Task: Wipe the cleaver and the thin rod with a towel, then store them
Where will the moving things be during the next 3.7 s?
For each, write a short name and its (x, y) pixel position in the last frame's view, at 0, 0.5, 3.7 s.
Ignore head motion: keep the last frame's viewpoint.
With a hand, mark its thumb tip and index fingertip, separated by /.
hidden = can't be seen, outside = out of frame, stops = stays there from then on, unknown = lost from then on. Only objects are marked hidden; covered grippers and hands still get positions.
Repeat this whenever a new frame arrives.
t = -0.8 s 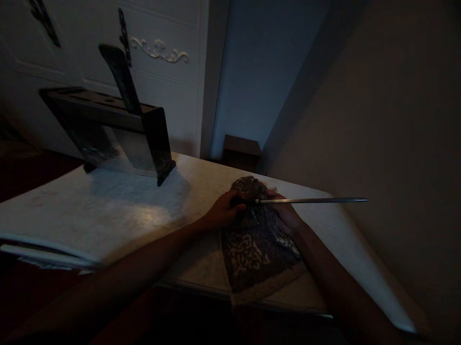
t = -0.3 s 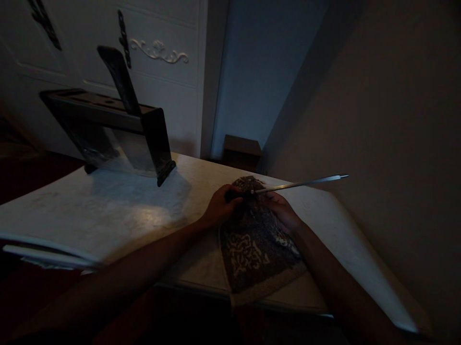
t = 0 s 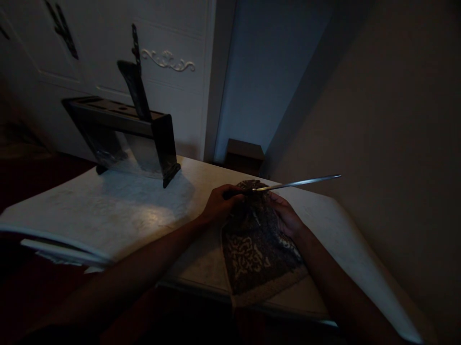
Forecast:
thin steel honing rod with black handle: (282, 186) (283, 198) (71, 18)
dark patterned towel: (258, 244) (259, 243) (245, 212)
left hand: (243, 197)/(242, 192) (229, 191)/(226, 189) outside
right hand: (264, 202)/(262, 193) (265, 201)/(259, 193) (265, 192)/(261, 187)

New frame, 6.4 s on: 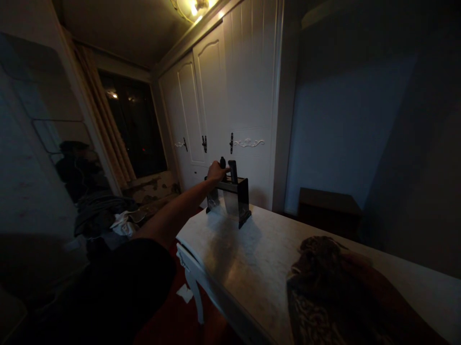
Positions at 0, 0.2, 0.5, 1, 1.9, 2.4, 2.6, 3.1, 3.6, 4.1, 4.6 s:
dark patterned towel: (328, 292) (322, 295) (314, 300) (292, 268) (286, 266) outside outside outside outside (287, 277) (287, 277)
left hand: (229, 170)/(222, 167) (226, 166)/(217, 164) (232, 183)/(228, 185) (286, 243)/(280, 243) (282, 240)/(277, 239) (282, 239)/(277, 238) (282, 240)/(277, 238) (282, 238)/(276, 236) (277, 240)/(272, 239) (213, 208)/(210, 208) (205, 187)/(209, 188)
right hand: (338, 260)/(336, 256) (337, 261)/(334, 255) (337, 258)/(331, 255) (336, 259)/(333, 253) (317, 292)/(323, 261) outside outside outside outside (316, 259)/(313, 245) (238, 209)/(250, 190)

